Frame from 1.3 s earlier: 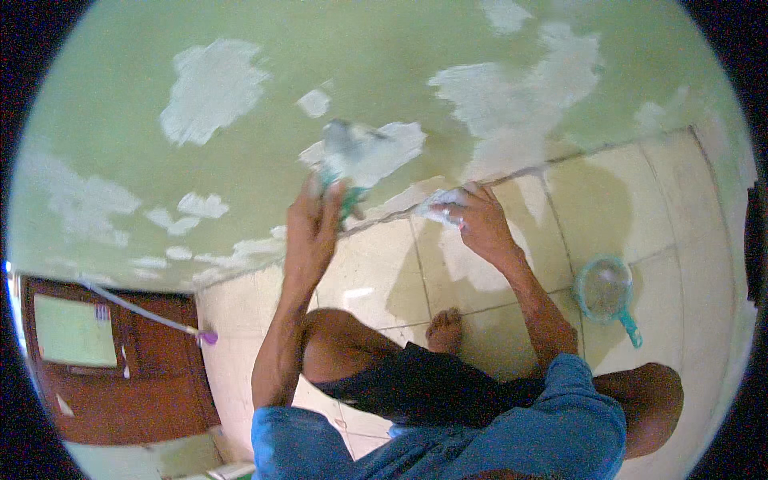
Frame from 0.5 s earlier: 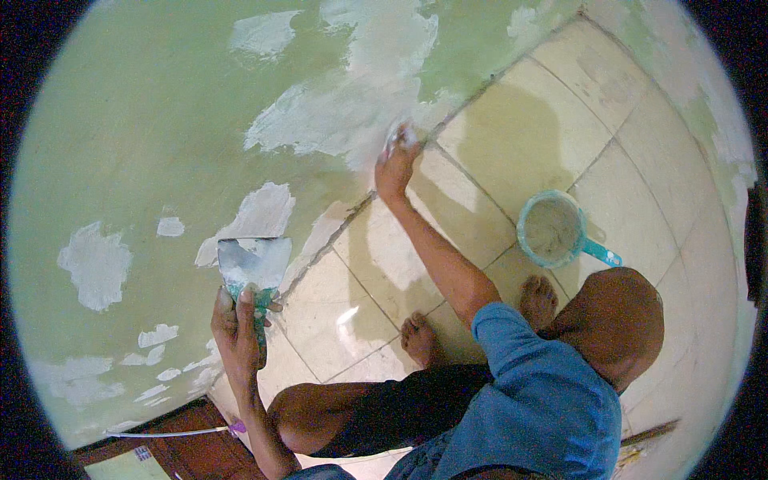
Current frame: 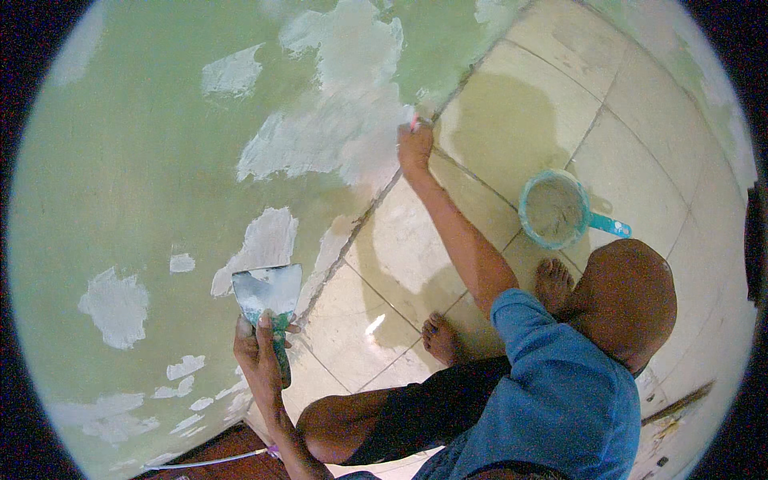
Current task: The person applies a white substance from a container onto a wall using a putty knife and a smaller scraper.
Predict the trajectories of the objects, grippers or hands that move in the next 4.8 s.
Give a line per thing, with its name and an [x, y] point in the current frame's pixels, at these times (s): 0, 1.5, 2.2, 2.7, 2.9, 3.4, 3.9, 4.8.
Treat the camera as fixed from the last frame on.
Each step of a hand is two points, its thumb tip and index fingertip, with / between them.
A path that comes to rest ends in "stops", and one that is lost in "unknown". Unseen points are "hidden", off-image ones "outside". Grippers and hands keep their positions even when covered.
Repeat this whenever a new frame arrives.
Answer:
wide putty knife with green handle: [269, 302] [280, 296] [285, 286] [282, 294] [291, 293] [295, 297] [299, 310] [297, 310]
small scraper with red edge: [410, 120] [416, 138] [346, 178] [337, 212] [332, 223] [432, 122] [397, 131] [408, 136]
left hand: [264, 313]/[270, 309] [271, 312]/[273, 304] [275, 294]/[286, 286] [270, 309]/[280, 294] [272, 306]/[281, 292] [279, 311]/[285, 302] [283, 317]/[289, 315] [284, 321]/[289, 316]
right hand: [402, 130]/[408, 126] [407, 158]/[415, 147] [363, 198]/[350, 180] [358, 216]/[318, 209] [358, 234]/[316, 226] [426, 134]/[424, 118] [401, 149]/[394, 113] [414, 150]/[407, 121]

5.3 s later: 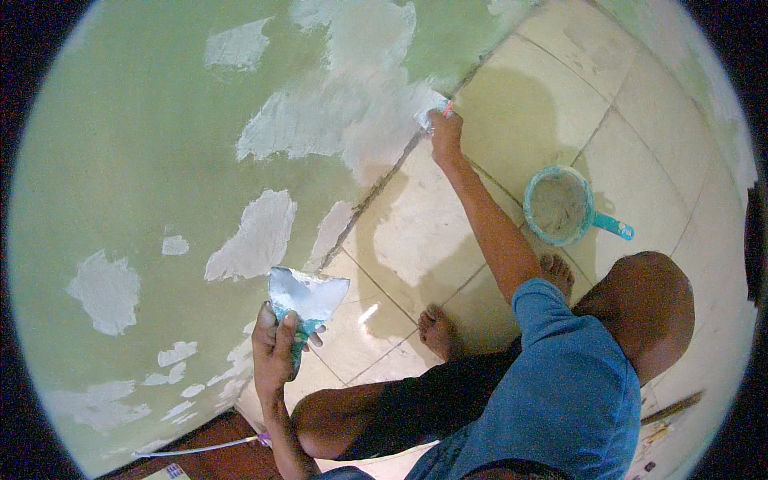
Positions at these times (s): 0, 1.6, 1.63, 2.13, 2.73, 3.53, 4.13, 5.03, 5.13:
wide putty knife with green handle: [304, 305] [305, 300] [304, 300] [301, 299] [312, 304] [304, 284] [316, 280] [311, 309] [310, 298]
small scraper with red edge: [433, 109] [371, 166] [359, 177] [348, 225] [339, 249] [359, 205] [362, 241] [383, 215] [369, 260]
left hand: [291, 314]/[294, 307] [293, 310]/[298, 305] [292, 312]/[297, 306] [285, 309]/[293, 301] [288, 305]/[302, 295] [286, 292]/[296, 276] [317, 311]/[317, 278] [323, 330]/[315, 303] [321, 324]/[308, 295]
right hand: [425, 114]/[426, 117] [378, 176]/[379, 155] [374, 183]/[371, 160] [355, 242]/[343, 228] [353, 258]/[317, 255] [368, 216]/[355, 209] [376, 237]/[365, 230] [393, 219]/[387, 215] [381, 249]/[377, 247]

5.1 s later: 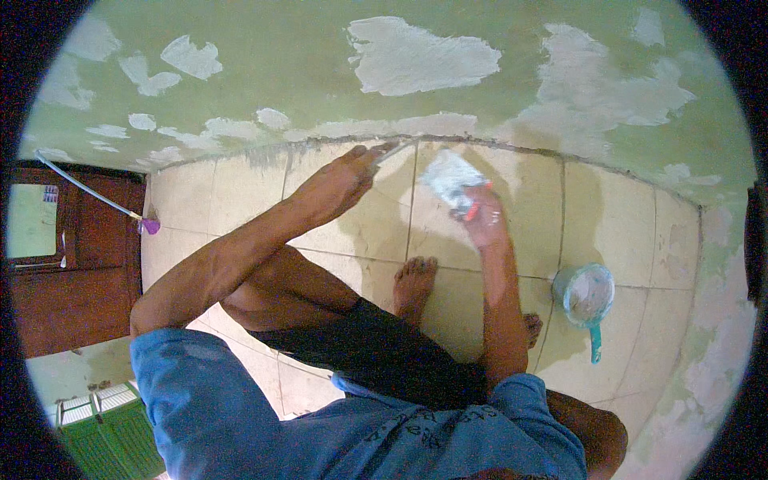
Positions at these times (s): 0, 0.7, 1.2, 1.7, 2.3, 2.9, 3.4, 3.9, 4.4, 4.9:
wide putty knife with green handle: [389, 151] [398, 207] [352, 205] [329, 190] [340, 173] [311, 131] [295, 161] [205, 162] [215, 162] [211, 167]
small scraper with red edge: [451, 181] [532, 180] [454, 165] [414, 157] [421, 204] [404, 172] [390, 158] [442, 150] [387, 122] [442, 138]
left hand: [368, 182]/[393, 147] [370, 215]/[376, 211] [330, 213]/[346, 201] [283, 194]/[316, 177] [313, 166]/[328, 165] [290, 139]/[311, 136] [278, 172]/[297, 159] [165, 170]/[179, 159] [191, 170]/[198, 165] [187, 175]/[191, 174]
right hand: [473, 186]/[467, 180] [528, 196]/[531, 181] [484, 183]/[465, 158] [441, 171]/[422, 146] [416, 213]/[416, 205] [393, 189]/[398, 171] [375, 180]/[390, 165] [420, 152]/[422, 151] [363, 128]/[395, 127] [425, 148]/[451, 138]

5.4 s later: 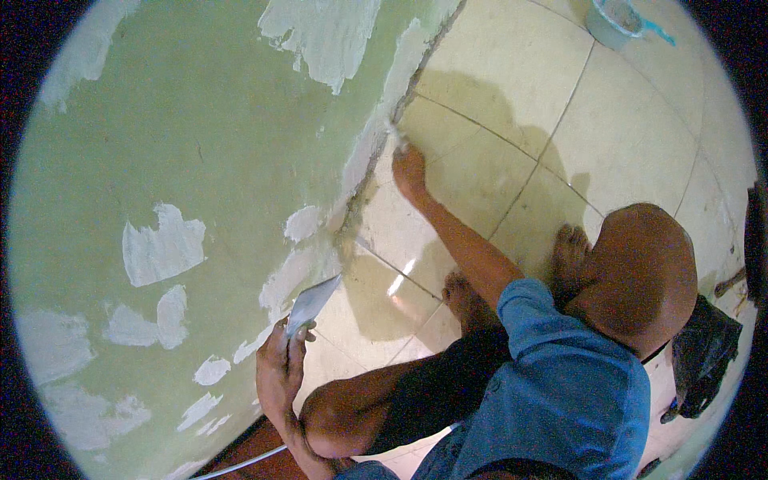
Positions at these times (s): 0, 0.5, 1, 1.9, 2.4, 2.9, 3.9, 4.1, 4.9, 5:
wide putty knife with green handle: [310, 305] [316, 294] [320, 297] [326, 286] [325, 284] [327, 290] [327, 294] [330, 288] [326, 281] [334, 278]
small scraper with red edge: [397, 138] [372, 138] [397, 80] [376, 107] [400, 70] [432, 51] [380, 118] [360, 148] [373, 148] [408, 122]
left hand: [301, 330]/[304, 328] [305, 322]/[307, 315] [309, 326]/[310, 319] [313, 314]/[313, 305] [312, 312]/[315, 304] [315, 317]/[316, 311] [315, 321]/[316, 317] [315, 313]/[317, 308] [314, 306]/[315, 303] [319, 304]/[321, 301]
right hand: [400, 146]/[404, 134] [375, 150]/[381, 130] [389, 95]/[399, 78] [373, 122]/[383, 97] [390, 84]/[399, 66] [428, 65]/[430, 51] [370, 128]/[379, 120] [364, 156]/[370, 139] [374, 157]/[378, 148] [397, 130]/[401, 131]

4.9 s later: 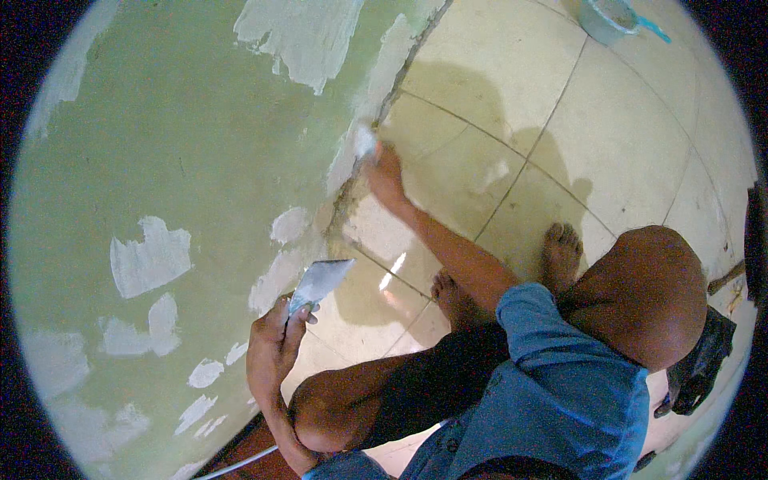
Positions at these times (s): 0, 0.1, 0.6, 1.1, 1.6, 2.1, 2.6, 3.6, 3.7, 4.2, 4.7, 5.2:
wide putty knife with green handle: [316, 284] [324, 281] [315, 285] [323, 276] [322, 285] [322, 292] [320, 305] [363, 269] [369, 268] [363, 275] [345, 266] [407, 235]
small scraper with red edge: [366, 142] [402, 115] [383, 115] [392, 122] [374, 157] [333, 181] [365, 182] [400, 201] [402, 196] [380, 178] [458, 98] [617, 29]
left hand: [304, 310]/[305, 306] [309, 308]/[311, 304] [306, 309]/[307, 306] [312, 298]/[312, 294] [310, 313]/[309, 310] [308, 320]/[307, 313] [303, 339]/[303, 332] [354, 288]/[355, 270] [362, 288]/[363, 270] [359, 292]/[365, 274] [343, 278]/[345, 260] [415, 255]/[417, 242]
right hand: [367, 152]/[371, 142] [391, 123]/[395, 124] [372, 130]/[380, 112] [381, 135]/[387, 134] [367, 173]/[371, 166] [340, 194]/[341, 172] [349, 206]/[352, 182] [406, 211]/[398, 191] [405, 199]/[401, 185] [390, 195]/[391, 177] [471, 111]/[465, 106] [633, 40]/[624, 36]

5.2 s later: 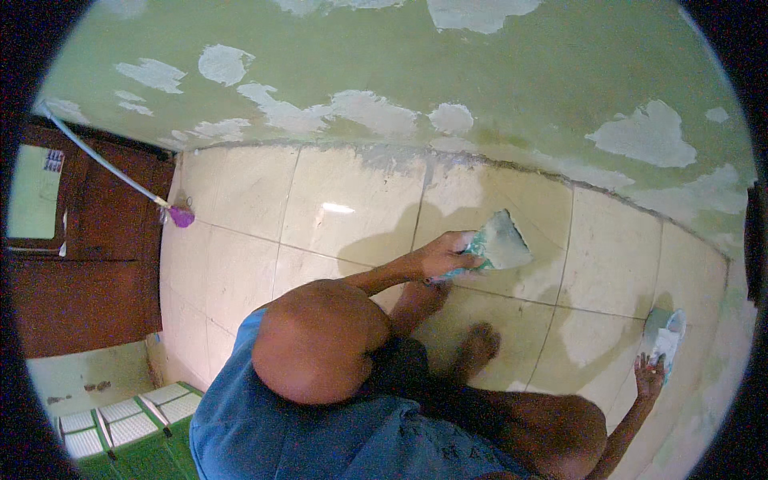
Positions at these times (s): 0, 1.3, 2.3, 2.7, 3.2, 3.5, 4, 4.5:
wide putty knife with green handle: [492, 245] [417, 176] [488, 264] [407, 207] [353, 169] [402, 155] [446, 205] [458, 221]
small scraper with red edge: [664, 344] [613, 307] [404, 323] [341, 277] [548, 280] [544, 275] [423, 314] [434, 277]
turquoise plastic dipper of putty: [662, 328] [662, 328] [662, 328] [662, 328] [595, 260] [589, 273] [451, 276] [443, 290]
left hand: [480, 260]/[485, 254] [396, 188]/[400, 181] [395, 84]/[386, 44] [351, 227]/[367, 216] [332, 203]/[341, 207] [369, 205]/[368, 191] [427, 241]/[430, 234] [427, 247]/[443, 245]
right hand: [661, 359]/[659, 351] [609, 321]/[613, 314] [405, 325]/[423, 314] [350, 280]/[357, 276] [548, 287]/[564, 284] [546, 286]/[558, 282] [423, 324]/[430, 317] [426, 299]/[428, 280]

